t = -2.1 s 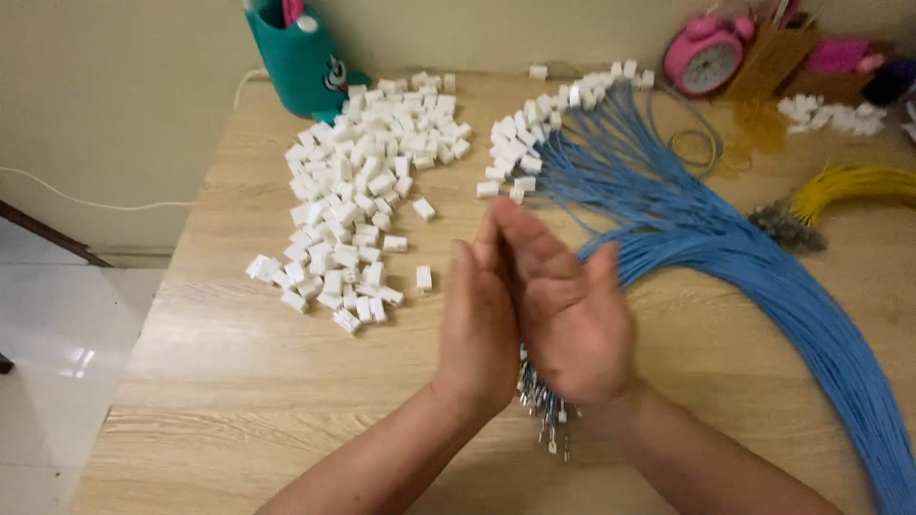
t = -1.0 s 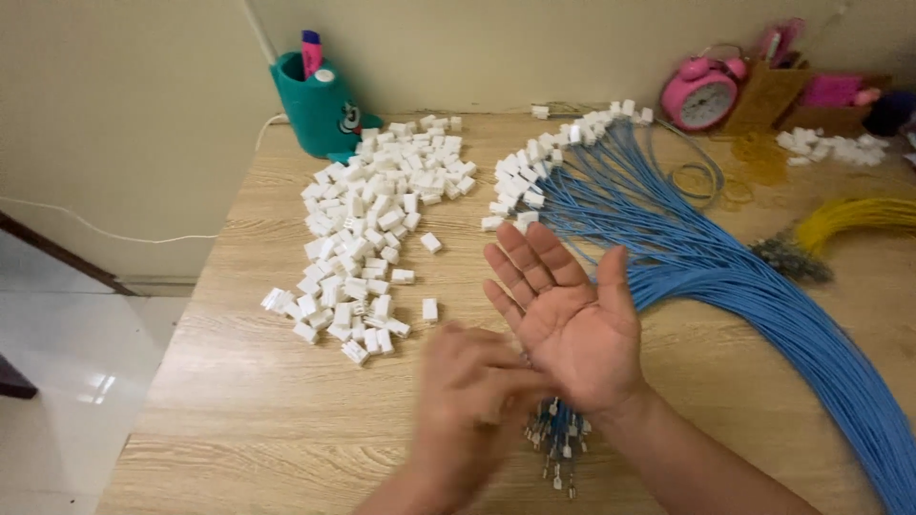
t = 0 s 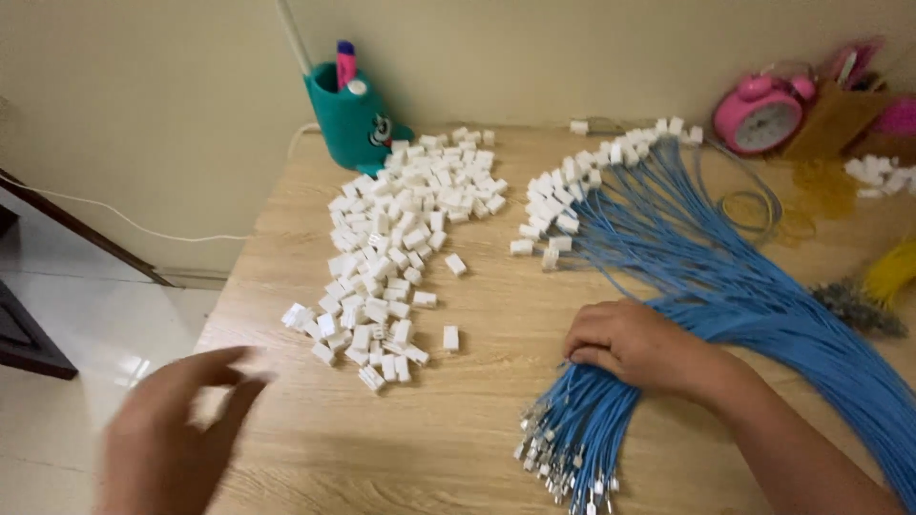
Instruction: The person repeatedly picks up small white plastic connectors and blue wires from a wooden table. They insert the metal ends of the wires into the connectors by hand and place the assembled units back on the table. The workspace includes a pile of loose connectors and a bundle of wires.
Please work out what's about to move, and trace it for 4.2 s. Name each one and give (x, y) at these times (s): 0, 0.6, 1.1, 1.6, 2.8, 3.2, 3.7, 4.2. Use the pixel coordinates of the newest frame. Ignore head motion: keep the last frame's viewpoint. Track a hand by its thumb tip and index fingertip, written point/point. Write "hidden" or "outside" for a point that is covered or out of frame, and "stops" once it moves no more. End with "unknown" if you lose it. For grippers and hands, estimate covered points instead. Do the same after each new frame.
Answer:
white plastic connector: (455, 265) (467, 265) (535, 219) (537, 235) (551, 242) (555, 246) (607, 203) (578, 205)
blue wire with metal ends: hidden (688, 279) (703, 273) (683, 276) (686, 287) (682, 287) (701, 266) hidden
left hand: (274, 384)/(252, 353) (464, 269)/(468, 263) (536, 231)/(536, 199) (532, 238)/(538, 223) (546, 249)/(545, 235) (549, 255)/(552, 242) (465, 273)/(474, 245) (469, 333)/(451, 309)
right hand: (570, 357)/(569, 360) (583, 237)/(573, 233) (593, 234)/(585, 236) (584, 238)/(579, 256) (579, 249)/(575, 260) (576, 251)/(575, 265) (605, 235)/(613, 223) (554, 369)/(561, 365)

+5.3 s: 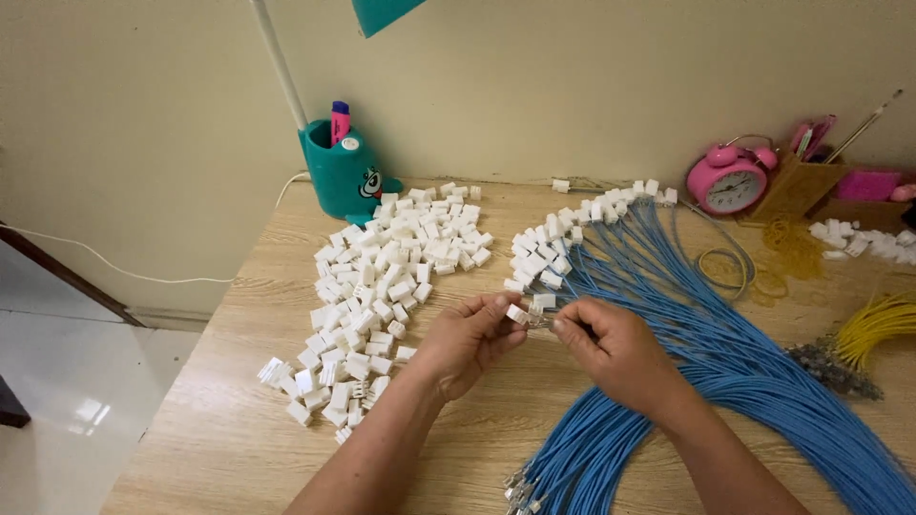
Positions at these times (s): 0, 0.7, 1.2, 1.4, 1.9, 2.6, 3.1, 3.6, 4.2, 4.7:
white plastic connector: (517, 315) (516, 311) (525, 310) (525, 312) (524, 315) (534, 322) (547, 286) (550, 281) hidden hidden
white plastic connector: (405, 353) (405, 353) (405, 353) (405, 353) (405, 353) (405, 353) hidden hidden (515, 317) (500, 316)
left hand: (503, 299)/(516, 298) (503, 298)/(515, 302) (510, 306)/(515, 301) (513, 311)/(516, 299) (514, 314)/(515, 299) (527, 324)/(528, 311) (504, 322)/(510, 293) (408, 367)/(412, 361) (517, 328)/(518, 315) (492, 317)/(495, 306)
right hand: (559, 321)/(559, 341) (562, 330)/(564, 346) (565, 324)/(564, 349) (567, 326)/(567, 350) (566, 333)/(573, 354) (557, 328)/(559, 349) (562, 308)/(558, 308) (531, 439)/(541, 434) (539, 446)/(539, 440) (549, 332)/(541, 330)

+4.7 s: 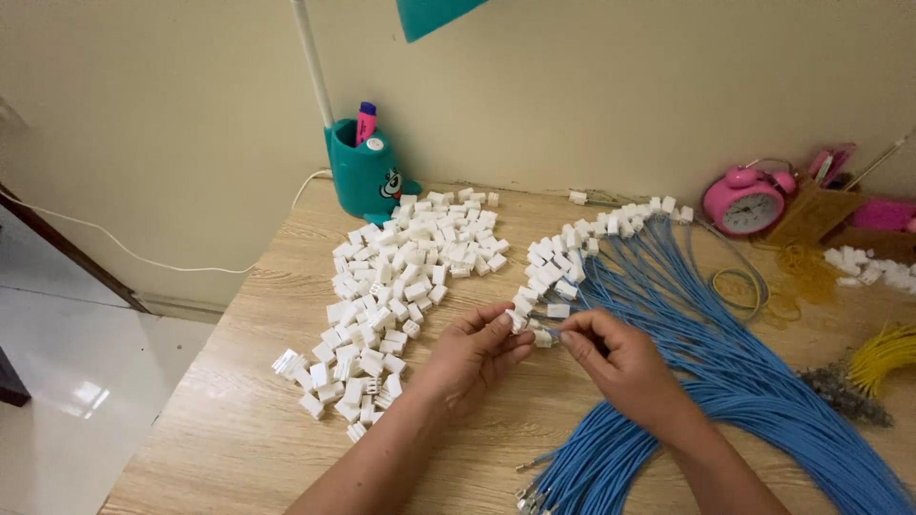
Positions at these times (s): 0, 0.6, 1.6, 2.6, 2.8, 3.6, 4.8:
white plastic connector: (515, 320) (522, 324) (520, 326) (519, 326) (526, 333) (570, 290) (569, 289)
left hand: (507, 320)/(510, 310) (513, 323)/(517, 313) (515, 326)/(517, 315) (517, 328)/(519, 316) (526, 333)/(524, 320) (513, 323)/(509, 286) (531, 347)/(529, 324)
right hand: (564, 339)/(555, 337) (564, 340)/(561, 349) (563, 344)/(560, 354) (562, 344)/(563, 356) (560, 349)/(562, 353) (578, 313)/(574, 299) (577, 339)/(570, 334)

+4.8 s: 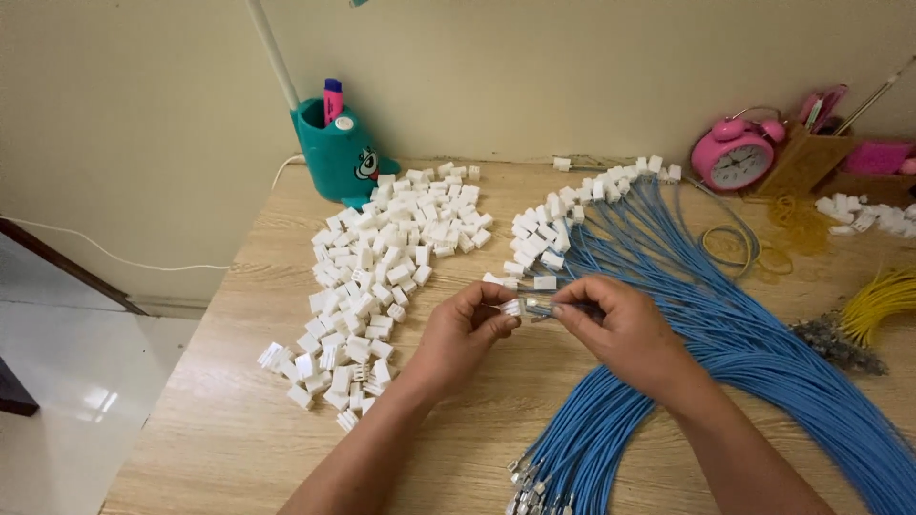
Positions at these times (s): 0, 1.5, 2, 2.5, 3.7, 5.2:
blue wire with metal ends: (676, 329) (660, 336) (640, 335) (640, 335) hidden hidden
left hand: (516, 323)/(513, 300) (521, 323)/(523, 299) (418, 290)/(417, 275) (431, 295)/(431, 296) (521, 307)/(525, 308) (528, 298)/(526, 268)
right hand: (561, 311)/(554, 307) (543, 320)/(537, 321) (547, 340)/(538, 327) (550, 427)/(560, 421) (583, 307)/(580, 309) (586, 252)/(581, 256)

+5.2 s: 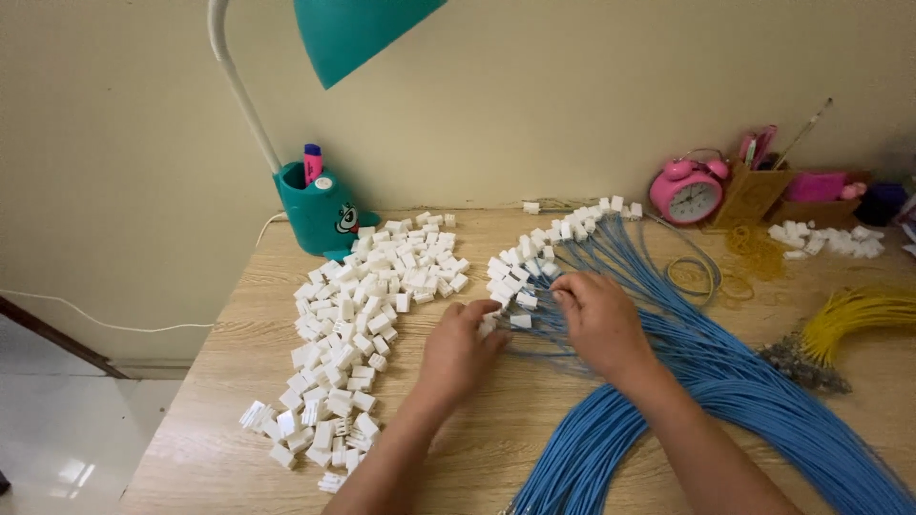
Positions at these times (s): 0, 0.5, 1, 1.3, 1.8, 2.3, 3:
white plastic connector: (488, 326) (492, 307) (495, 311) (498, 314) (497, 316) (500, 319) (509, 328)
blue wire with metal ends: (653, 351) (631, 349) (631, 352) (632, 353) (634, 353) (635, 355) (626, 356)
left hand: (504, 337)/(501, 307) (479, 301)/(483, 293) (483, 306)/(490, 297) (486, 306)/(491, 299) (487, 305)/(493, 303) (491, 311)/(494, 305) (502, 320)/(503, 315)
right hand: (554, 290)/(551, 293) (531, 315)/(530, 328) (529, 321)/(533, 335) (530, 325)/(535, 340) (534, 321)/(536, 341) (526, 333)/(532, 345) (521, 337)/(527, 346)

